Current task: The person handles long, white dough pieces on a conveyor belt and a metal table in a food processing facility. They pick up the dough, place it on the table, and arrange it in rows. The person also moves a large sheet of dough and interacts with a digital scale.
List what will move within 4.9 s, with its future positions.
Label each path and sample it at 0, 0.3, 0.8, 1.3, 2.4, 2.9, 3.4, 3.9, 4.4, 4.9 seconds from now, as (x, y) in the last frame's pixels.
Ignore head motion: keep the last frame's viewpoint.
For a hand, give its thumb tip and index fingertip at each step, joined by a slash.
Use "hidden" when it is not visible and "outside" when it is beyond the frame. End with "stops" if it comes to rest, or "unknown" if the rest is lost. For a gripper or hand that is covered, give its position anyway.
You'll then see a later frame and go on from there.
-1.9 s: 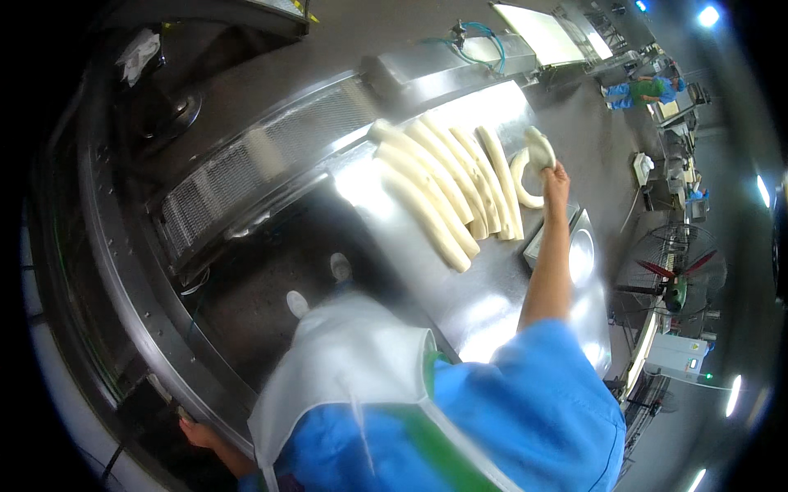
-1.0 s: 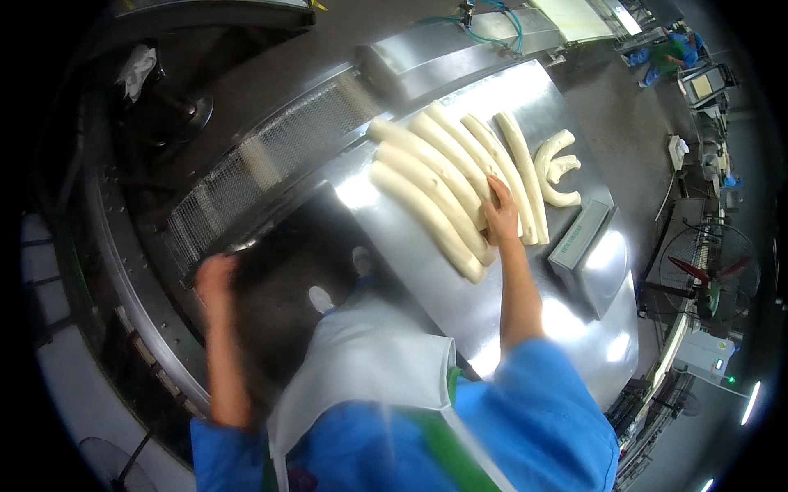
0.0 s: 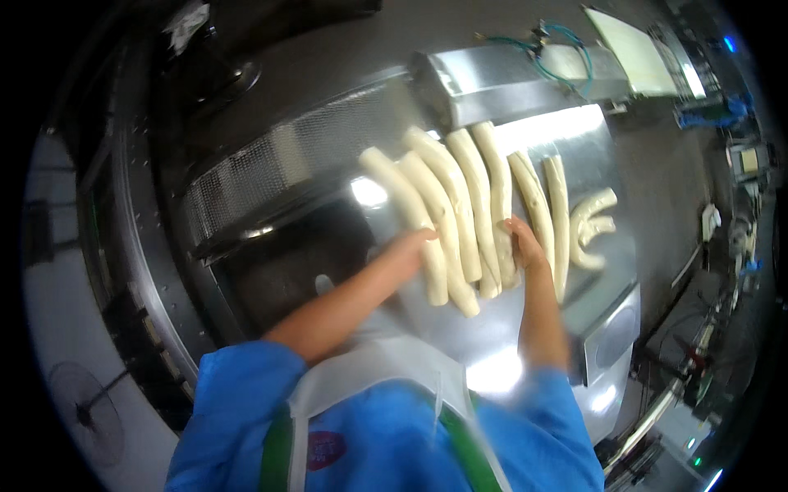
bunch of five long dough logs: (453, 215) (398, 212) (223, 331) (170, 391) (176, 368) (162, 386) (142, 358) (166, 386) stops
pair of long dough logs: (548, 215) (548, 215) (548, 215) (548, 215) (548, 215) (548, 215) (548, 215) (549, 229) (491, 252) (498, 187)
left hand: (436, 230)/(441, 224) (376, 236)/(386, 217) (212, 367)/(215, 344) (201, 421)/(201, 431) (156, 370)/(162, 375) (144, 316)/(143, 309) (139, 304)/(136, 309) (149, 294)/(145, 291) (209, 223)/(211, 208) (207, 251)/(208, 237)
right hand: (505, 221)/(495, 215) (454, 216)/(442, 211) (296, 265)/(293, 262) (140, 321)/(136, 314) (358, 215)/(357, 203) (365, 243)/(370, 231) (479, 271)/(488, 259) (526, 222)/(541, 212) (467, 241)/(490, 231) (482, 186)/(510, 158)

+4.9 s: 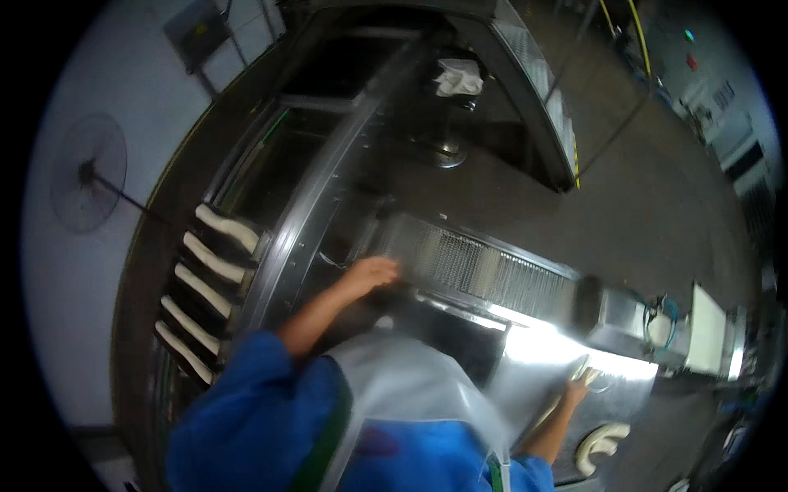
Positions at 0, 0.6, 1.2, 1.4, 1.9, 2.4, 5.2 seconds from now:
pair of long dough logs: (576, 384) (549, 232) (327, 77) stops
left hand: (390, 273)/(397, 265) (318, 279)/(323, 275) (297, 299)/(301, 295) (317, 291)/(321, 286) (400, 267)/(407, 260) (447, 305)/(461, 296) (279, 8)/outside
right hand: (563, 377)/(589, 370) (525, 259)/(543, 234) (368, 166)/(365, 159) (396, 240)/(396, 236) (513, 396)/(543, 394) (499, 414)/(532, 422) (500, 423)/(540, 421)

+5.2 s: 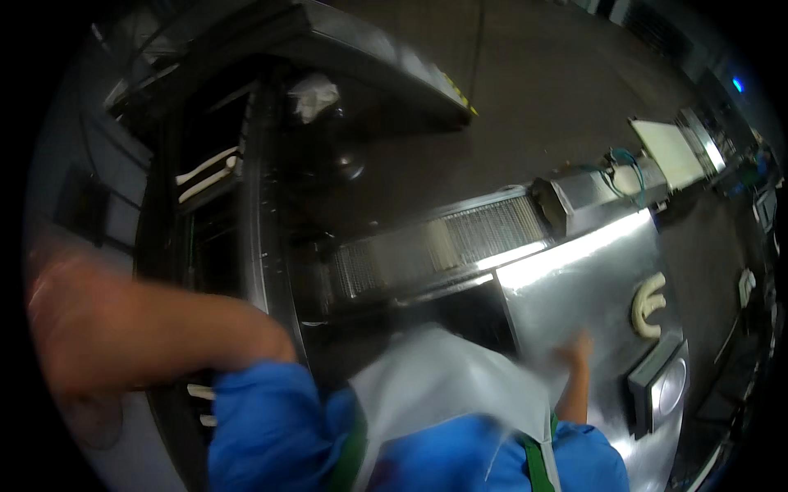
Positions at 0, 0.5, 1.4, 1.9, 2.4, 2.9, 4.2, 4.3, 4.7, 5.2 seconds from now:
left hand: (102, 211)/(64, 173) (390, 268)/(381, 241) (414, 271)/(414, 248) (432, 269)/(431, 250) (433, 269)/(432, 251) (436, 268)/(435, 250) (521, 259)/(532, 249) (524, 282)/(536, 273) (537, 342)/(547, 338) (534, 376)/(551, 367)

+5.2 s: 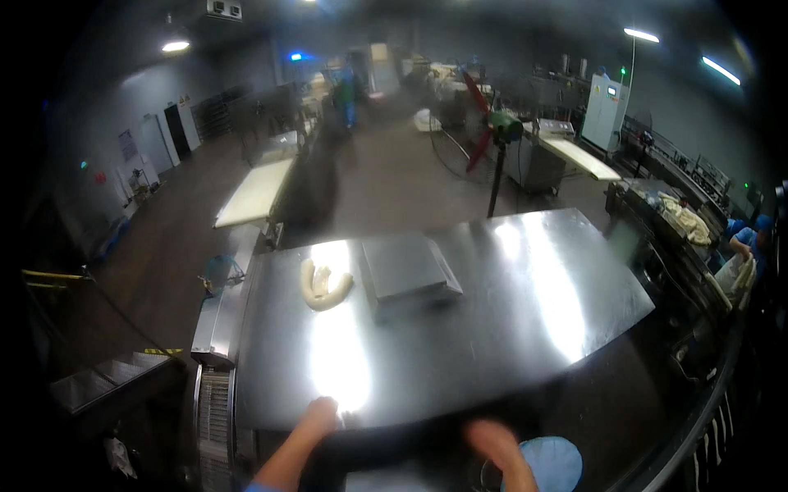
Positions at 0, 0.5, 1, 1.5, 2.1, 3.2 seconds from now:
left hand: (337, 423)/(335, 404) (360, 398)/(355, 387) (438, 376)/(434, 375) (448, 405)/(443, 392) (613, 366)/(614, 354) (634, 259)/(633, 259)
right hand: (483, 429)/(478, 425) (527, 412)/(523, 408) (544, 420)/(538, 416) (603, 449)/(598, 446) (674, 414)/(671, 411) (670, 256)/(666, 258)

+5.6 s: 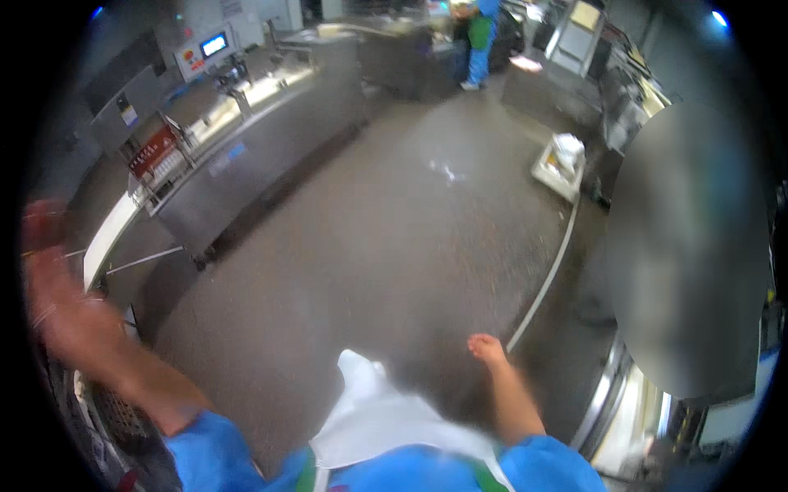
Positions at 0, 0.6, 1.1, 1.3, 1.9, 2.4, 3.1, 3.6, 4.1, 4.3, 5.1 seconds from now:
large dough sheet: (351, 30) (351, 30) (351, 30) (351, 30) (351, 30) (336, 33) (331, 33) (327, 31) (324, 32) (325, 28) (334, 26)
right hand: (470, 341)/(468, 340) (474, 239)/(476, 244) (423, 97)/(422, 100) (393, 53)/(392, 54) (328, 20)/(325, 20) (312, 37)/(309, 36) (310, 37)/(308, 36) (303, 44)/(300, 42) (305, 42)/(303, 40) (306, 33)/(305, 32) (413, 71)/(417, 74)

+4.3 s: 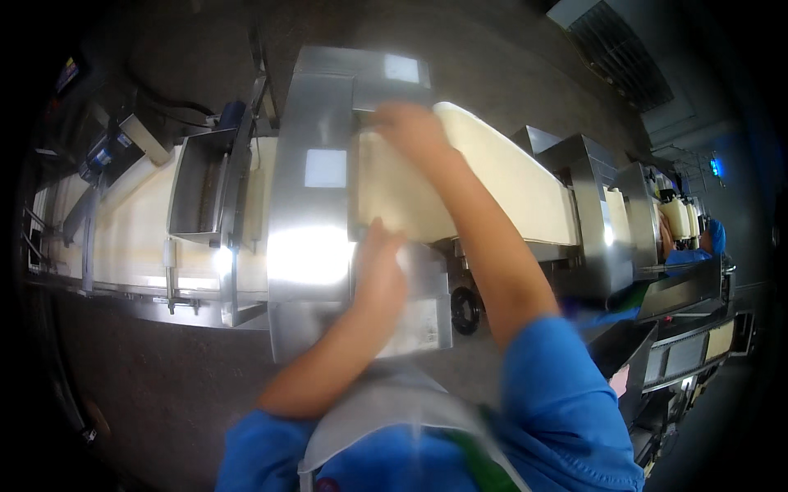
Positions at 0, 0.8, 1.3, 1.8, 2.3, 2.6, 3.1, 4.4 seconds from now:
large dough sheet: (456, 182) (497, 183) (464, 174) (453, 162) stops
left hand: (401, 226)/(389, 214) (421, 161)/(428, 163) (392, 157)/(385, 148) (347, 162)/(343, 153) (266, 443)/(265, 443) (299, 457)/(297, 456) (244, 451)/(244, 450) (177, 468)/(179, 468)
right hand: (386, 129)/(390, 116) (481, 396)/(478, 401) (466, 360)/(469, 363) (458, 364)/(450, 363) (438, 335)/(436, 329) (405, 326)/(402, 320) (236, 342)/(238, 338) (132, 350)/(136, 348)

